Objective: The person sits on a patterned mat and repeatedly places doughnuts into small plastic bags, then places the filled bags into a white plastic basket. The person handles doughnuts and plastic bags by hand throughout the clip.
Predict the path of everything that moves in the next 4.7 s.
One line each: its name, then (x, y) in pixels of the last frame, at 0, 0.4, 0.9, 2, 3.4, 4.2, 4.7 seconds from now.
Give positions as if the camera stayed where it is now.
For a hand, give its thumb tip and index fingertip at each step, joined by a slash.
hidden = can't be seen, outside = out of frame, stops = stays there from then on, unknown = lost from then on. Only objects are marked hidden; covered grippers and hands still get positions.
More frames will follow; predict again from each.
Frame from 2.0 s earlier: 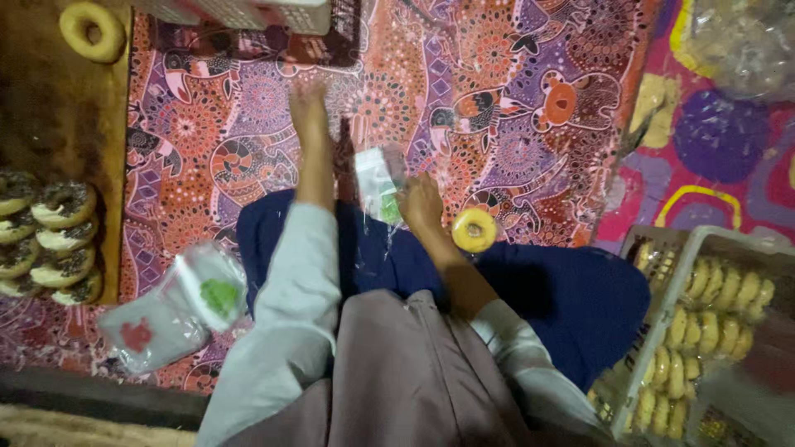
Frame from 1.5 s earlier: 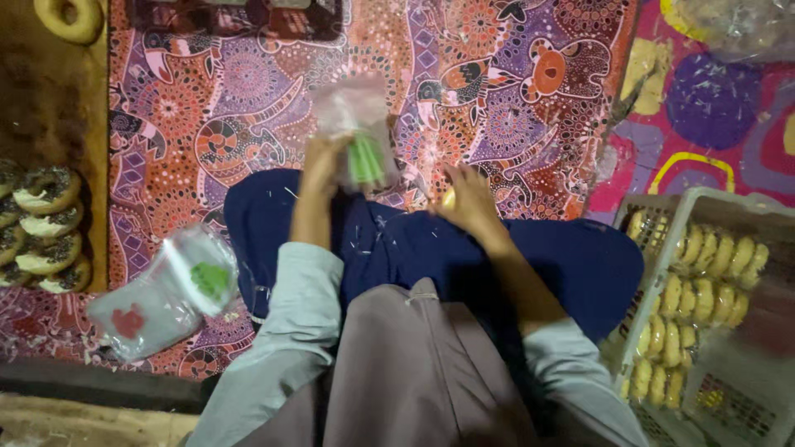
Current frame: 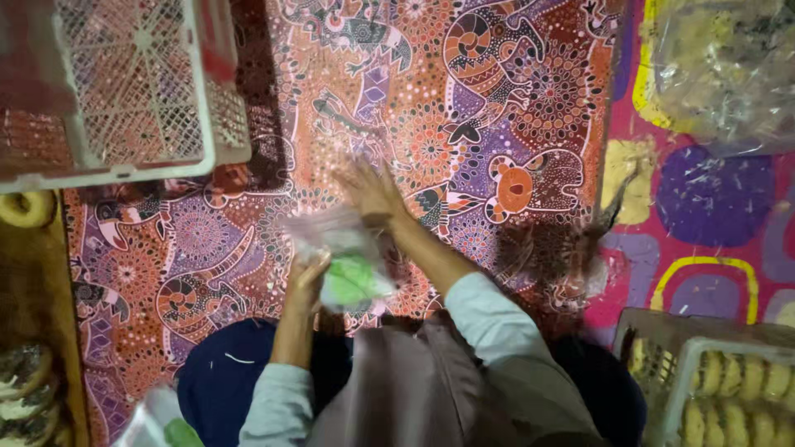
stack of clear bags with green logo: (339, 258) (397, 211) (440, 122) (465, 102) (438, 85) stops
clear bag with green logo: hidden hidden hidden hidden hidden (473, 35) outside
white plastic basket of bagged doughnuts: (735, 397) (735, 397) (735, 397) hidden (705, 429) (779, 318) (779, 318)
left hand: (328, 257)/(327, 253) (388, 210)/(392, 205) (430, 117)/(431, 117) (462, 91)/(452, 98) (430, 83)/(431, 76) (453, 24)/outside outside
right hand: (369, 185)/(359, 162) (671, 170)/(661, 182) (651, 201)/(637, 217) (644, 197)/(633, 202) (659, 343)/(671, 347) (512, 50)/(514, 17) outside

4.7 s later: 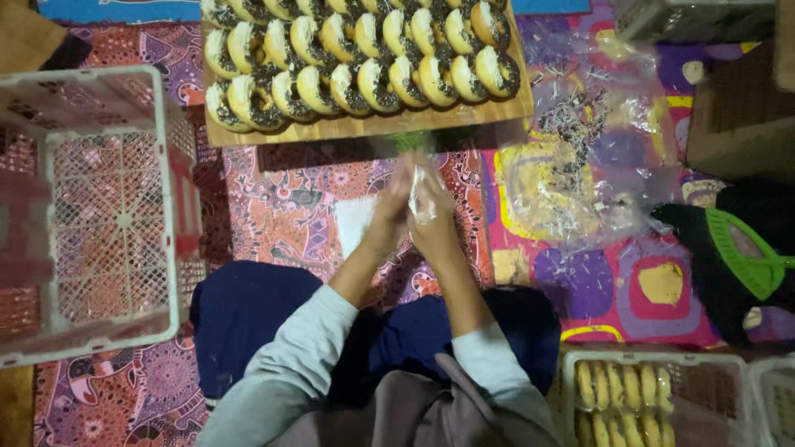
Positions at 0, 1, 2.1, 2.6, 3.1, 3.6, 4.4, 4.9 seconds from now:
chocolate and cheese topped doughnut: (497, 72) (524, 52) (314, 210) (213, 368) (238, 363) (240, 347) (236, 348) (227, 327)
clear bag with green logo: (415, 168) (400, 123) (330, 201) (240, 340) (266, 337) (266, 326) (261, 327) (241, 316)
left hand: (417, 199)/(420, 170) (366, 99)/(388, 93) (363, 255)/(359, 237) (217, 324)/(218, 314) (236, 334)/(242, 326) (243, 336)/(247, 325) (228, 346)/(229, 335) (219, 343)/(225, 349)
right hand: (416, 188)/(420, 148) (490, 65)/(558, 52) (344, 214)/(346, 179) (227, 341)/(231, 333) (279, 284)/(265, 263) (285, 269)/(273, 251) (287, 346)/(276, 304) (269, 300)/(271, 305)

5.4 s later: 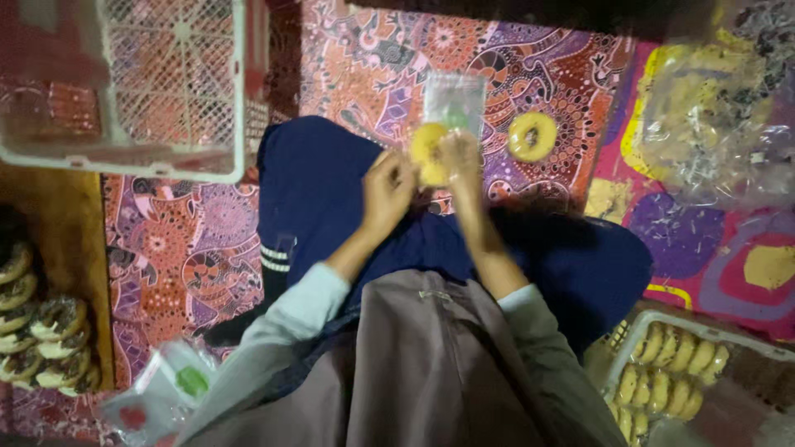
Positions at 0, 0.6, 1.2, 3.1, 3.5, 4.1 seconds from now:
chocolate and cheese topped doughnut: (432, 154) (527, 129) (603, 285) hidden hidden hidden
clear bag with green logo: (432, 154) (525, 128) (603, 280) hidden hidden hidden
clear bag with green logo: hidden hidden hidden (506, 135) (494, 157) (536, 180)
white plastic basket of bagged doughnuts: (702, 385) (702, 385) (702, 385) (702, 385) (725, 426) (715, 390)
left hand: (412, 161)/(402, 166) (514, 136)/(513, 120) (580, 292)/(621, 284) (497, 149)/(509, 116) (483, 122)/(484, 124) (512, 152)/(520, 148)
right hand: (451, 142)/(453, 131) (576, 122)/(582, 114) (635, 296)/(607, 260) (514, 117)/(509, 111) (622, 309)/(651, 299) (639, 306)/(660, 293)

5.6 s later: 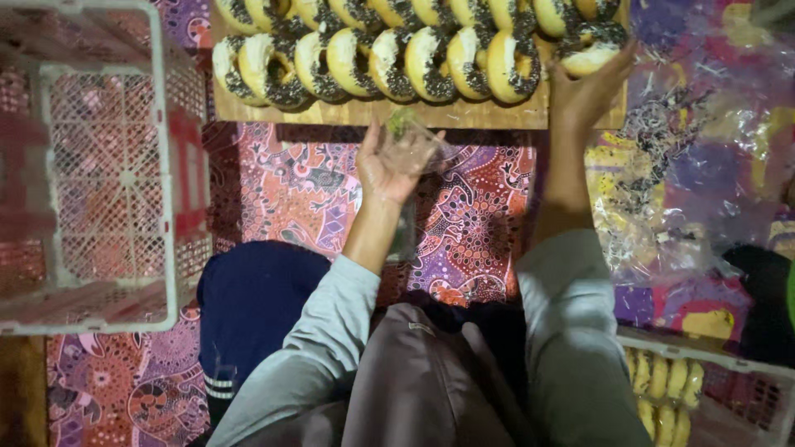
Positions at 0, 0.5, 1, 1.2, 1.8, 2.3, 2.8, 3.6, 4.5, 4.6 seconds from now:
chocolate and cheese topped doughnut: (591, 51) (418, 190) (329, 253) (260, 312) (226, 390) (261, 344) (256, 348) (430, 257) (440, 273) (440, 273)
clear bag with green logo: (411, 143) (411, 181) (332, 248) (259, 310) (224, 387) (252, 336) (254, 342) (430, 257) (440, 273) (440, 273)
left hand: (373, 123)/(400, 116) (375, 159)/(408, 133) (382, 299)/(379, 282) (307, 339)/(301, 319) (228, 330)/(235, 318) (255, 363)/(244, 347) (221, 319)/(244, 311) (379, 220)/(372, 203) (358, 201)/(351, 183) (381, 222)/(380, 212)
right hand: (550, 64)/(634, 40) (407, 222)/(453, 179) (350, 253)/(364, 208) (302, 317)/(296, 267) (215, 364)/(189, 357) (302, 356)/(296, 309) (271, 313)/(266, 308) (442, 232)/(438, 239) (398, 219)/(401, 214) (404, 230)/(395, 214)

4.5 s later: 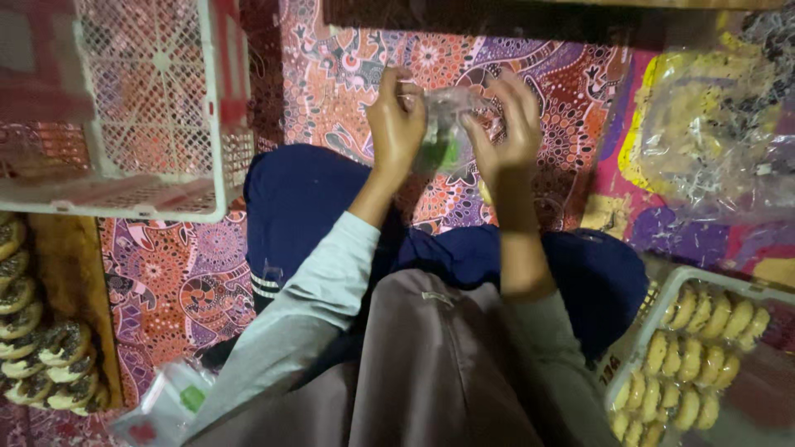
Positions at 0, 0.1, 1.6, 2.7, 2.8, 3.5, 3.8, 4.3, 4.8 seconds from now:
chocolate and cheese topped doughnut: hidden hidden (540, 74) (384, 130) (367, 150) (276, 293) (292, 287) (315, 275) (293, 255)
clear bag with green logo: (447, 114) (451, 115) (443, 24) (397, 110) (382, 126) (291, 274) (307, 265) (323, 252) (304, 239)
left hand: (421, 95)/(416, 70) (450, 119)/(453, 104) (391, 6)/outside (432, 182)/(432, 159) (422, 222)/(417, 191) (279, 237)/(282, 226) (282, 245)/(286, 239) (252, 243)/(280, 223) (274, 253)/(276, 266)
right hand: (471, 116)/(476, 109) (477, 130)/(468, 110) (487, 96)/(534, 53) (420, 141)/(441, 89) (404, 160)/(425, 102) (272, 264)/(259, 257) (297, 223)/(276, 205) (338, 239)/(324, 222) (336, 225)/(353, 236)

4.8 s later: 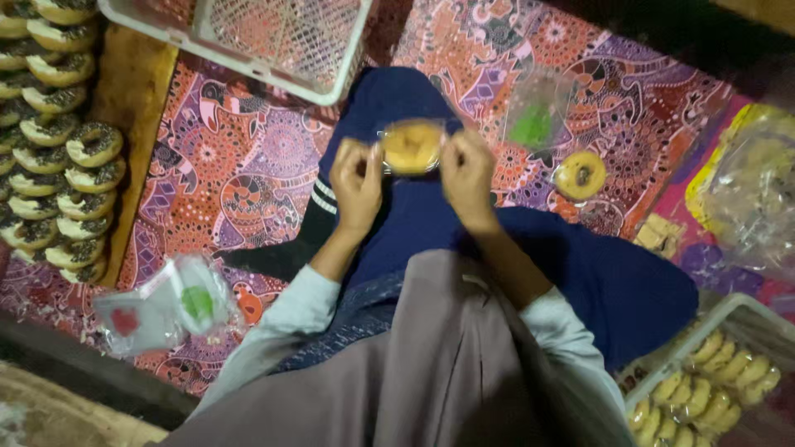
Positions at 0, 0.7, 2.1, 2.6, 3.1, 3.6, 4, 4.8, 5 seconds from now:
chocolate and cheese topped doughnut: (580, 175) (580, 175) outside hidden hidden hidden hidden hidden hidden
chocolate and cheese topped doughnut: (411, 148) (537, 165) outside hidden hidden hidden hidden hidden hidden
clear bag with green logo: (580, 175) (580, 175) outside hidden hidden hidden hidden hidden hidden
clear bag with green logo: (411, 145) (537, 165) outside hidden hidden hidden hidden hidden hidden
clear bag with green logo: hidden hidden (519, 114) (523, 119) (525, 131) (521, 126) (522, 128) (531, 137) (537, 137)
white plastic basket of bagged doughnuts: (711, 379) (711, 379) (711, 379) (711, 379) (711, 379) (711, 379) (693, 439) (695, 440) (702, 443)
left hand: (381, 147)/(374, 163) (499, 163)/(494, 165) (520, 86)/(522, 82) (516, 105)/(509, 98) (512, 117)/(509, 106) (507, 114)/(509, 111) (506, 122)/(508, 117) (517, 128)/(518, 125) (519, 124)/(521, 125)
right hand: (447, 141)/(455, 160) (558, 157)/(554, 148) outside outside (607, 435)/(636, 439) (607, 443)/outside (556, 424)/(597, 431) (568, 445)/(574, 439) (567, 441)/(575, 440)

